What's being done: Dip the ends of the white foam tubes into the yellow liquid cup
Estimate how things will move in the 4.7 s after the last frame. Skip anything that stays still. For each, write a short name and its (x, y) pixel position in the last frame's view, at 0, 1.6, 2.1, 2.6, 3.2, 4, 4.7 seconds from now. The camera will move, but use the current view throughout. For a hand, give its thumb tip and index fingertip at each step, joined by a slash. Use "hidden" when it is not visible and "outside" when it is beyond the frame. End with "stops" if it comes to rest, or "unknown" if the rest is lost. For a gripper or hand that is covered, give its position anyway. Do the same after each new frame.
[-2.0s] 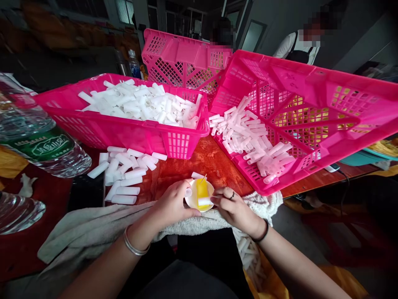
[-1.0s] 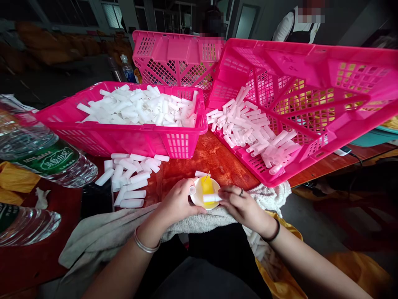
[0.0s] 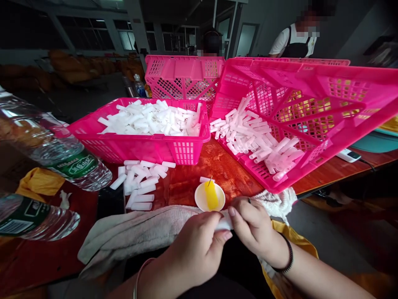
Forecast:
slim white tube: (206, 180) hidden (214, 189) (216, 194) (219, 202) (218, 200) (223, 193)

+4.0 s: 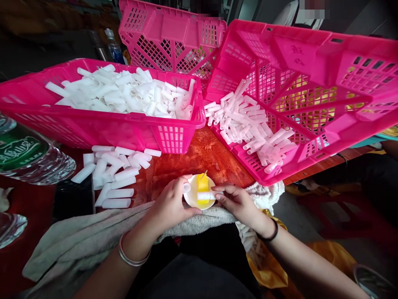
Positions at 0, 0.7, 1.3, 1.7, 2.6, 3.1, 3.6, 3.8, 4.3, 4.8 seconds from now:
slim white tube: (208, 195) (216, 189) (231, 226) hidden hidden hidden hidden hidden hidden hidden
white tube cap: (187, 188) (184, 187) (221, 228) (275, 228) hidden hidden hidden hidden hidden hidden
slim white tube: hidden hidden hidden hidden (203, 152) (195, 154) (209, 185) (207, 180) (207, 184) (205, 193)
white tube cap: hidden hidden hidden (123, 198) (170, 203) (171, 207) (187, 190) stops
left hand: (198, 211)/(192, 180) (189, 194)/(189, 187) (231, 241)/(234, 242) (124, 200)/(133, 195) (168, 206)/(171, 196) (157, 217)/(172, 208) (198, 217)/(191, 187) (198, 214)/(192, 185) stops
right hand: (217, 197)/(211, 191) (224, 197)/(222, 189) (230, 213)/(238, 235) (266, 189)/(264, 192) (232, 155)/(224, 147) (198, 154)/(193, 154) (221, 188)/(212, 181) (218, 186)/(209, 177) (213, 187)/(207, 185) (215, 198)/(210, 196)

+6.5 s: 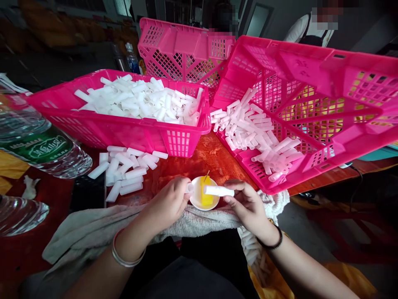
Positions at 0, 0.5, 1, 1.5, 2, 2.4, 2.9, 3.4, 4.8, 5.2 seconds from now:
slim white tube: (219, 191) (227, 228) hidden hidden hidden hidden hidden hidden hidden hidden
white tube cap: (189, 189) (219, 231) hidden hidden hidden hidden hidden hidden hidden hidden
slim white tube: hidden hidden hidden (227, 159) (209, 184) (209, 188) (209, 196) (213, 198) (210, 200) (222, 187)
white tube cap: hidden hidden (133, 187) (135, 197) (191, 190) (193, 189) (193, 189) (193, 191) (192, 190) (190, 187)
left hand: (190, 193)/(193, 187) (221, 238)/(220, 241) (133, 189)/(137, 186) (138, 199)/(141, 189) (200, 217)/(195, 186) (202, 212)/(198, 182) (202, 212)/(198, 183) (202, 213)/(198, 184) (202, 213)/(197, 186) (194, 193)/(194, 186)
right hand: (226, 199)/(225, 192) (227, 215)/(230, 231) (245, 168)/(246, 170) (231, 164)/(233, 163) (218, 188)/(210, 187) (220, 191)/(212, 188) (220, 203)/(212, 194) (220, 199)/(214, 193) (222, 207)/(215, 208) (229, 191)/(226, 186)

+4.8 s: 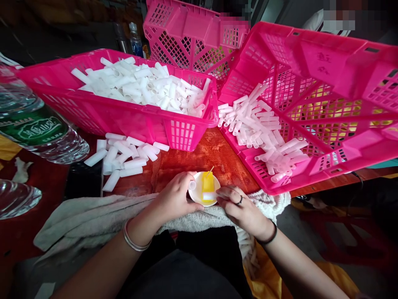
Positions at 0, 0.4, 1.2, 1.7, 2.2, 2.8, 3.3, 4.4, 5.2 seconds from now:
thin wooden stick: (211, 170) (208, 171) (208, 171) hidden hidden (210, 177) (221, 175) (208, 175) (208, 175)
slim white tube: (211, 196) (226, 184) (257, 256) hidden hidden hidden hidden hidden hidden
white tube cap: (192, 184) (192, 182) (236, 259) hidden hidden hidden hidden hidden hidden
left hand: (201, 208)/(198, 181) (195, 188)/(195, 181) (207, 255)/(213, 227) (196, 209)/(198, 168) (199, 209)/(196, 166) (198, 208)/(193, 166) (198, 208)/(193, 166) (158, 167)/(158, 150) (162, 198)/(177, 191)
right hand: (222, 204)/(216, 204) (233, 189)/(230, 183) (260, 246)/(261, 260) (207, 170)/(204, 169) (204, 176)/(201, 177) (210, 172)/(211, 175) (227, 173)/(224, 175) (218, 165)/(220, 167) (230, 133)/(235, 131)

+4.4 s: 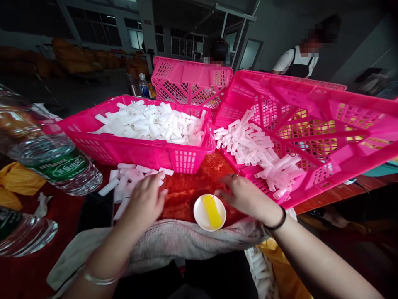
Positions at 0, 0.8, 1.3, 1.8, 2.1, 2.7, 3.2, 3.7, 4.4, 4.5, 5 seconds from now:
slim white tube: hidden hidden (242, 194) (219, 203) (219, 204) (219, 207) (220, 206) (223, 207) (233, 234) (240, 247) hidden
white tube cap: hidden (180, 216) (200, 209) (199, 205) (199, 205) (199, 206) (199, 207) (199, 205) (216, 233) (227, 247) (304, 268)
left hand: (167, 192)/(167, 175) (171, 223)/(185, 215) (211, 236)/(204, 204) (207, 233)/(206, 199) (206, 233)/(206, 200) (205, 233)/(205, 200) (206, 233)/(206, 200) (205, 234)/(205, 200) (214, 238)/(215, 231) (227, 254)/(226, 253) (145, 198)/(148, 193)
right hand: (221, 186)/(223, 187) (230, 153)/(234, 151) (248, 191)/(246, 190) (228, 209)/(220, 204) (226, 206)/(221, 201) (228, 212)/(223, 211) (226, 209)/(223, 203) (232, 213)/(226, 209) (234, 235)/(230, 232) (238, 234)/(237, 246) (264, 188)/(267, 195)

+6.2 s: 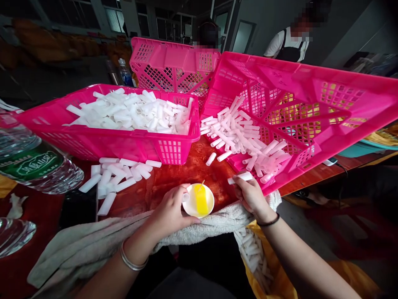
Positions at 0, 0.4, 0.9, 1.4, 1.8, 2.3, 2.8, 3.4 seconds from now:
slim white tube: (240, 178) (225, 184) (205, 197) (206, 198) (206, 199) (211, 200) (254, 247) hidden
white tube cap: (185, 197) (184, 196) (184, 198) (185, 197) (185, 197) (189, 200) (239, 254) hidden
slim white tube: (224, 155) (224, 155) (224, 155) (224, 155) (224, 155) (224, 155) (224, 155) (220, 192)
white tube cap: (107, 203) (107, 203) (107, 203) (107, 203) (107, 203) (107, 203) (107, 203) (142, 205)
left hand: (197, 221)/(191, 190) (195, 221)/(190, 189) (195, 221)/(190, 190) (195, 221)/(190, 190) (195, 221)/(190, 190) (185, 203)/(192, 194) (183, 234)/(181, 215) (143, 208)/(146, 198)
right hand: (233, 175)/(238, 179) (231, 178)/(229, 180) (215, 204)/(209, 199) (213, 201)/(208, 193) (214, 201)/(208, 197) (216, 207)/(213, 197) (250, 240)/(249, 245) (221, 193)/(220, 188)

